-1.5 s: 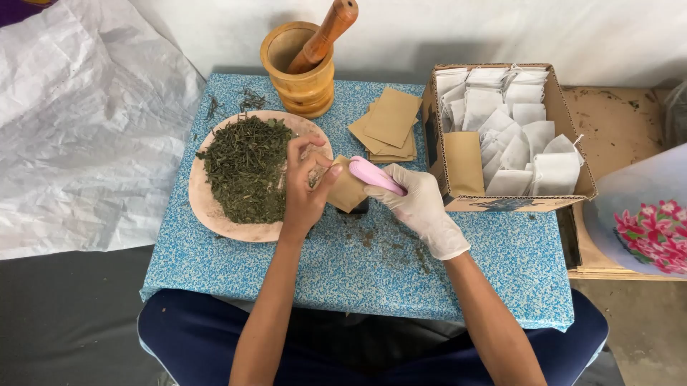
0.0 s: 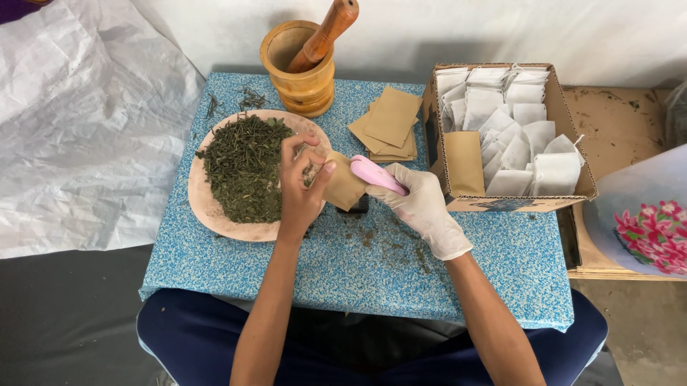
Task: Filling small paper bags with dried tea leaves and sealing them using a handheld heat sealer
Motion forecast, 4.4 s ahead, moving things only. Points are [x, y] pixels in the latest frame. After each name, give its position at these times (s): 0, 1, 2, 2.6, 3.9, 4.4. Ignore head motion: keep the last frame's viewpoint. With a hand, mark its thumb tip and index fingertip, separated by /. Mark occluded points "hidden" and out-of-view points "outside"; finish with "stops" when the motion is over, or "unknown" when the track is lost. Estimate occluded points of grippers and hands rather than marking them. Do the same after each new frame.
brown paper bag: [342, 182] [339, 179] [333, 177] [331, 175] [352, 191] [351, 181]
pink handheld heat sealer: [376, 174] [378, 174] [378, 174] [380, 173] [408, 161] [404, 158]
left hand: [332, 161]/[322, 171] [326, 158]/[315, 170] [319, 155]/[309, 168] [313, 153]/[306, 167] [336, 168]/[358, 165] [337, 168]/[340, 171]
right hand: [365, 187]/[377, 184] [370, 189]/[382, 186] [370, 190]/[382, 185] [371, 187]/[383, 184] [380, 175]/[392, 165] [385, 177]/[393, 164]

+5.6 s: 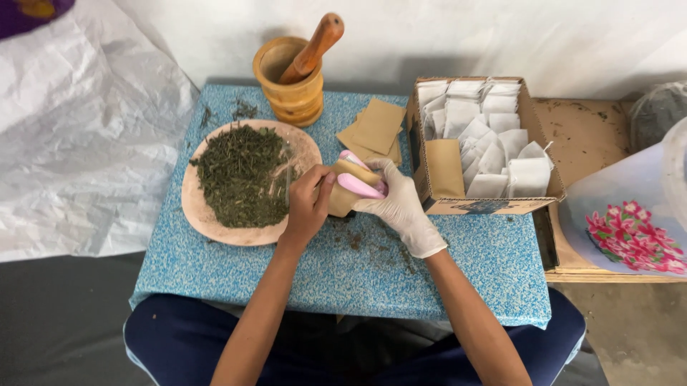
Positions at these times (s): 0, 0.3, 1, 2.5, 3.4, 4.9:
left hand: [330, 170]/[340, 181] [328, 172]/[339, 184] [334, 178]/[344, 187] [348, 183]/[344, 188] [345, 183]/[343, 188] [342, 178]/[330, 190]
right hand: [348, 205]/[365, 164] [345, 200]/[359, 172] [342, 195]/[352, 169] [345, 195]/[359, 182] stops

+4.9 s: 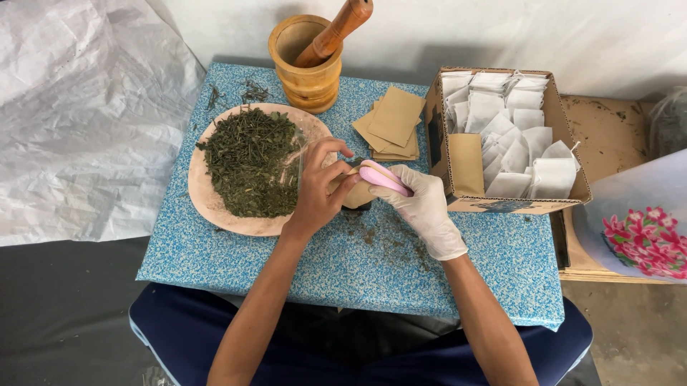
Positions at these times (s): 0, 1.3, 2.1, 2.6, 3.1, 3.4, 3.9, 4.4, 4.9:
left hand: [362, 172]/[348, 184] [362, 171]/[345, 183] [359, 169]/[343, 183] [359, 168]/[345, 183] [358, 168]/[344, 181] [355, 167]/[341, 181] [353, 166]/[339, 180] stops

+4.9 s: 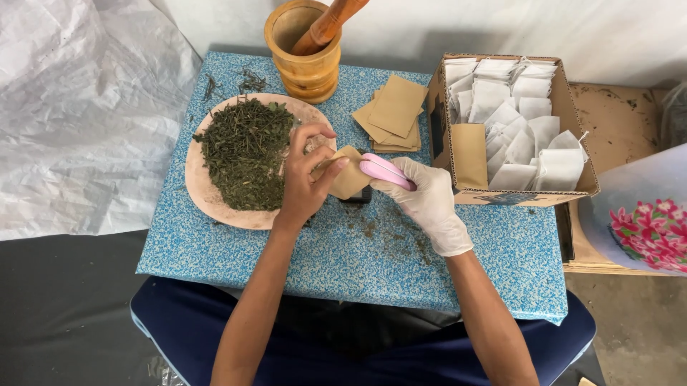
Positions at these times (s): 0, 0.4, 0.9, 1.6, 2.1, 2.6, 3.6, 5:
brown paper bag: [348, 174] [347, 172] [342, 169] [337, 167] [335, 167] [331, 163] [351, 183] [363, 168]
pink handheld heat sealer: [385, 170] [386, 170] [386, 170] [385, 171] [385, 172] [383, 171] [404, 165] [421, 170]
left hand: [347, 156]/[336, 168] [345, 155]/[333, 168] [341, 152]/[327, 166] [336, 151]/[321, 166] [330, 149]/[317, 165] [323, 145]/[311, 162] [349, 165]/[350, 163] [353, 169]/[357, 163]
right hand: [372, 184]/[386, 173] [372, 183]/[385, 173] [372, 183]/[387, 172] [372, 185]/[386, 173] [372, 184]/[385, 174] [370, 184]/[384, 176] [416, 156]/[385, 164] [452, 158]/[395, 167]

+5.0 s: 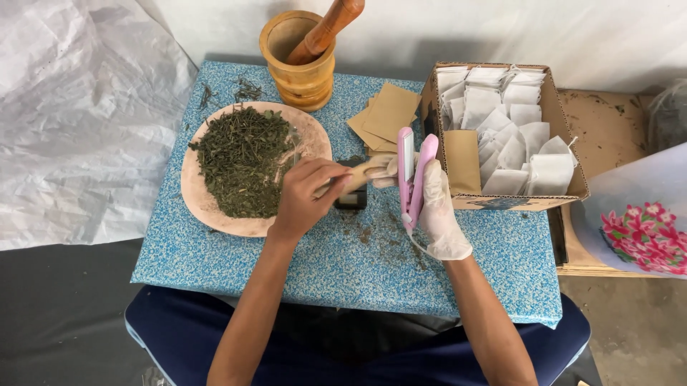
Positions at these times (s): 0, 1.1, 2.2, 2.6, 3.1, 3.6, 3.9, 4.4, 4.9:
brown paper bag: [357, 175] [355, 193] [355, 187] [352, 185] [354, 196] [353, 198] [353, 198] [350, 197] [347, 196]
pink handheld heat sealer: [414, 176] [403, 173] [408, 153] [387, 164] [373, 177] stops
left hand: [348, 176]/[352, 170] [341, 167]/[342, 171] [342, 169]/[341, 181] [343, 169]/[339, 184] [353, 168]/[357, 177] [352, 176]/[353, 182] [351, 175]/[351, 186] [350, 172]/[346, 186] [349, 171]/[340, 181]
right hand: [445, 165]/[389, 173] [410, 163]/[381, 171] [402, 160]/[397, 146] [361, 183]/[379, 149] [359, 201]/[369, 175] [363, 195]/[370, 183] [364, 194]/[372, 184] [365, 191]/[373, 188] [364, 192]/[372, 190]

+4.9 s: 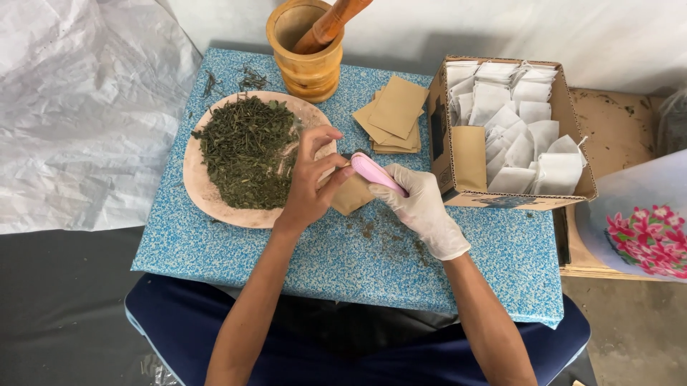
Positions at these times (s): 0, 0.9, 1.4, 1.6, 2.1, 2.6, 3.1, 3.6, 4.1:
brown paper bag: [351, 190] [345, 183] [343, 182] [342, 181] [341, 179] [332, 171] [326, 166] [323, 164] [319, 163]
left hand: [354, 164]/[344, 174] [349, 160]/[338, 170] [347, 158]/[337, 169] [345, 157]/[336, 168] [341, 153]/[331, 167] [324, 148]/[314, 163] [315, 142]/[307, 160] [311, 140]/[303, 158] [302, 142]/[308, 152]
right hand: [368, 186]/[376, 184] [368, 183]/[375, 183] [370, 184]/[377, 182] [369, 184]/[377, 182] [370, 185]/[377, 182] [368, 184]/[378, 183] [367, 187]/[378, 186] [369, 188]/[378, 186] [368, 180]/[391, 150]

